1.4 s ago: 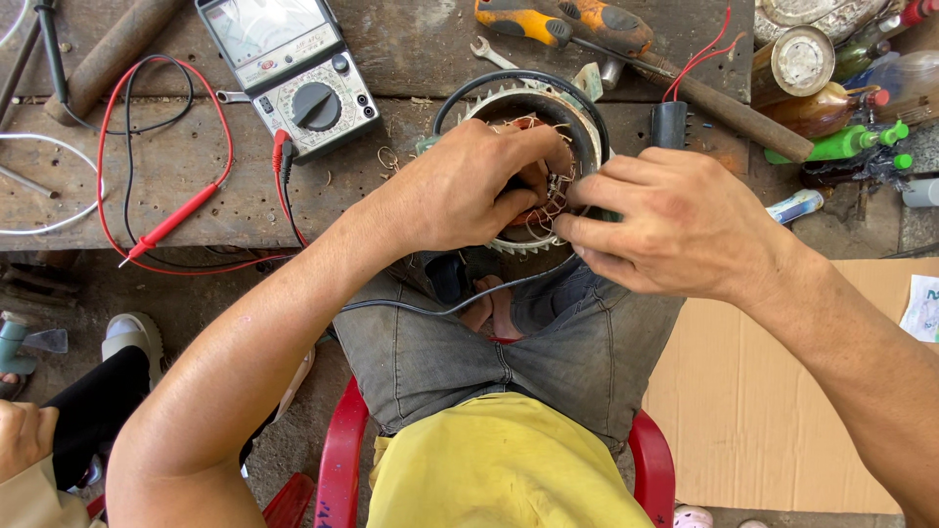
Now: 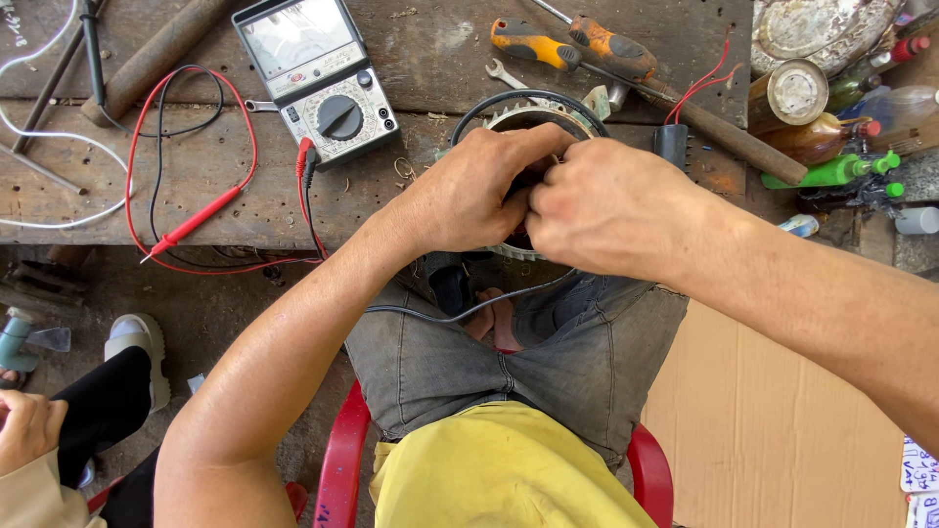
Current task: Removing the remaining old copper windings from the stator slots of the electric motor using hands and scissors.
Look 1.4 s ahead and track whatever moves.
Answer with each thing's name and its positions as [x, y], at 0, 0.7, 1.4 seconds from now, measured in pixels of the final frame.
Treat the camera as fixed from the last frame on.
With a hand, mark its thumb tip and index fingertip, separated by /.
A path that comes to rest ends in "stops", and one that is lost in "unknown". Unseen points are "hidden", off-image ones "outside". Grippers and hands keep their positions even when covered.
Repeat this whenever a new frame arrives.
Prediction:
left hand: [518, 200]/[568, 169] [530, 203]/[569, 189] [531, 204]/[572, 189]
right hand: [561, 223]/[565, 231] [587, 227]/[572, 226] [576, 224]/[602, 217]

